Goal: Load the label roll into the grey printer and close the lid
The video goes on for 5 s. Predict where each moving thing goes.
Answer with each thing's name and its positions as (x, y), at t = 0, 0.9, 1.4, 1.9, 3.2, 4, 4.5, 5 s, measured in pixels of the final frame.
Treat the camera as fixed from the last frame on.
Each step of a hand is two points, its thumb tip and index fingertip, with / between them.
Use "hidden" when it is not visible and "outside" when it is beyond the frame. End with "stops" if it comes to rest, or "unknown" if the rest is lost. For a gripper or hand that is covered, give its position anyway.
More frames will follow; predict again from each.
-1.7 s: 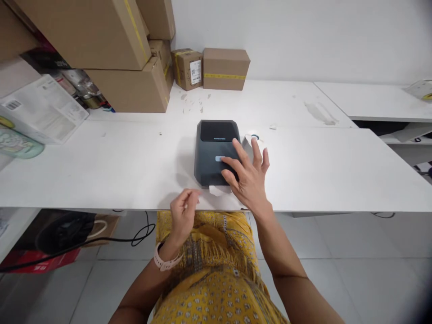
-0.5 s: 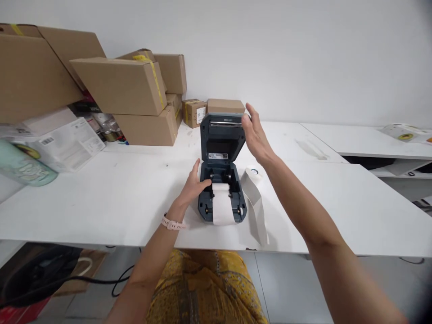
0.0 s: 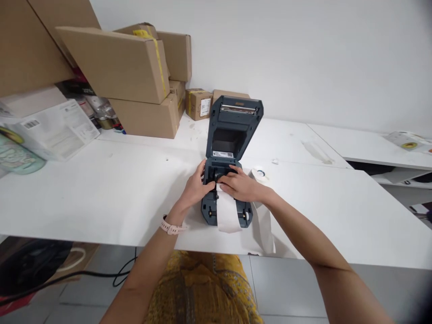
grey label printer: (226, 166) (225, 164) (226, 163) (227, 164) (229, 179) (229, 189) stops
large white label roll: (259, 176) (259, 176) (261, 176) (247, 157) hidden hidden hidden hidden
small white paper roll: (224, 186) (274, 192) (271, 194) stops
left hand: (213, 182)/(205, 158) (213, 180)/(208, 159) (212, 182)/(207, 158) (210, 181)/(207, 157) (193, 163)/(195, 161) (227, 204)/(216, 182) (230, 203)/(216, 181) (227, 202)/(210, 179)
right hand: (220, 186)/(216, 187) (276, 197)/(274, 188) (265, 186)/(259, 167) (238, 176)/(229, 158) (280, 179)/(256, 164) (245, 205)/(249, 181) (241, 202)/(247, 182) (242, 204)/(248, 185)

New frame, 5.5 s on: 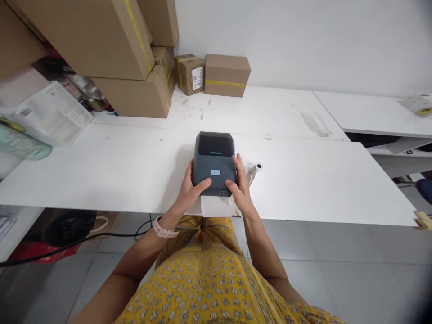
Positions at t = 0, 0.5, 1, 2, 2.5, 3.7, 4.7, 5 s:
grey label printer: (215, 164) (213, 164) (213, 161) (213, 161) (213, 161) (215, 139) (216, 142) (216, 142)
large white label roll: hidden hidden hidden hidden hidden (214, 156) (265, 124) (257, 136)
left hand: (211, 177)/(196, 158) (198, 188)/(193, 174) (212, 204)/(202, 220) (214, 206)/(206, 221) (187, 181)/(190, 169) (200, 162)/(196, 150) (196, 162)/(196, 150) (196, 162)/(196, 150)
right hand: (226, 180)/(230, 159) (215, 186)/(213, 173) (206, 186)/(211, 177) (207, 183)/(214, 179) (231, 180)/(230, 161) (229, 76)/(239, 56) (256, 130)/(266, 113) (248, 137)/(261, 127)

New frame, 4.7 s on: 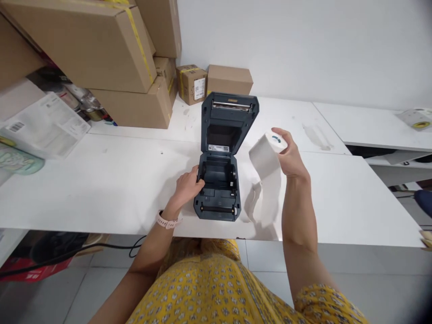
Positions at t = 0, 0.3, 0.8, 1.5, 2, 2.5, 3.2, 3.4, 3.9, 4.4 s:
grey label printer: (220, 158) (220, 158) (220, 156) (220, 156) (219, 157) (219, 157) (219, 157) (219, 157) (220, 171) (219, 182)
large white label roll: (273, 145) (262, 152) (259, 154) stops
small white paper roll: (262, 184) (262, 184) (262, 184) (217, 182) stops
left hand: (199, 180)/(199, 165) (199, 179)/(199, 165) (198, 179)/(199, 166) (200, 180)/(201, 167) (204, 179)/(201, 166) (205, 177)/(201, 166) (217, 199)/(223, 196) (220, 212)/(225, 201) (219, 232)/(225, 222) (200, 208)/(187, 187)
right hand: (264, 149)/(273, 130) (253, 152)/(266, 141) (258, 190)/(258, 179) (212, 185)/(207, 177) (211, 192)/(211, 190) (210, 199)/(210, 191) (215, 205)/(210, 190) (250, 151)/(244, 146) (270, 147)/(253, 130) (232, 201)/(245, 182)

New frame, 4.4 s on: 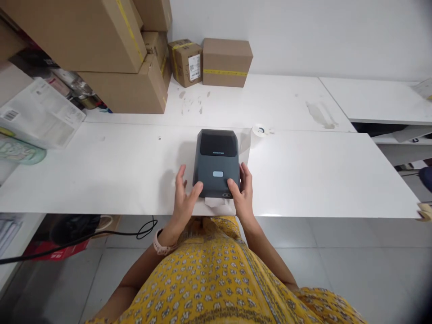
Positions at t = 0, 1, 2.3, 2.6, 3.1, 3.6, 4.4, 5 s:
grey label printer: (217, 164) (216, 163) (217, 154) (217, 144) (218, 142) (218, 152) (218, 141) (217, 141)
small white paper roll: (216, 164) (216, 164) (216, 164) (216, 164) (215, 164) (225, 163) (278, 153) (283, 157)
left hand: (199, 187)/(185, 168) (224, 200)/(226, 211) (183, 154)/(189, 143) (203, 160)/(199, 145) (202, 161)/(199, 143) (199, 161)/(204, 156) (197, 160)/(201, 143) (198, 160)/(201, 143)
right hand: (229, 180)/(243, 162) (229, 180)/(239, 163) (251, 166)/(253, 132) (254, 102)/(273, 61) (206, 164)/(206, 168) (221, 167)/(212, 159) (279, 157)/(271, 149) (276, 158)/(284, 151)

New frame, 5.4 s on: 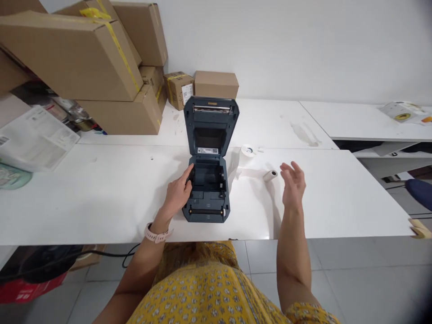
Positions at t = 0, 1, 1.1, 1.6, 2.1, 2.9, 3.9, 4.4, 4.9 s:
grey label printer: (208, 161) (208, 155) (207, 156) (207, 160) (208, 159) (208, 160) (207, 162) (207, 186) (208, 186)
large white label roll: (247, 154) (209, 177) stops
left hand: (188, 181)/(192, 164) (189, 181)/(189, 164) (188, 181)/(188, 164) (189, 182)/(191, 168) (189, 181)/(191, 169) (190, 181)/(191, 170) (197, 211)/(184, 187) (191, 195)/(184, 178) (194, 200)/(190, 183)
right hand: (283, 169)/(291, 161) (203, 193)/(199, 170) (196, 192)/(194, 171) (193, 186)/(195, 168) (195, 223)/(194, 196) (195, 236)/(193, 205) (250, 103)/(228, 96) (226, 203)/(224, 184) (218, 206)/(231, 178)

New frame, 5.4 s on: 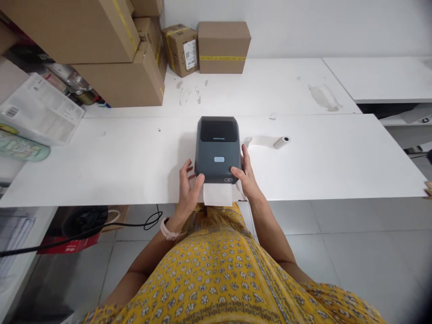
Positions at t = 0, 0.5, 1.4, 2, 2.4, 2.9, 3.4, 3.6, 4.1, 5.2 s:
grey label printer: (218, 151) (217, 152) (218, 151) (219, 146) (217, 126) stops
large white label roll: (217, 144) (217, 144) (217, 144) (217, 144) (217, 144) (217, 144) (217, 141) (255, 140) (266, 155) (264, 153)
small white paper roll: (281, 142) (281, 142) (281, 142) (281, 142) (281, 142) (281, 142) (281, 142) (281, 142) (281, 142) (216, 153)
left hand: (200, 174)/(193, 164) (221, 194)/(215, 201) (197, 167)/(193, 153) (187, 158)/(192, 143) (196, 139)/(192, 129) (199, 150)/(198, 138) stops
right hand: (231, 166)/(244, 144) (232, 165)/(241, 146) (232, 175)/(236, 155) (243, 167)/(246, 139) (249, 57)/(250, 32) (219, 113)/(221, 101) (214, 152)/(204, 130) (250, 157)/(240, 123) (274, 162)/(274, 146) (210, 157)/(206, 148)

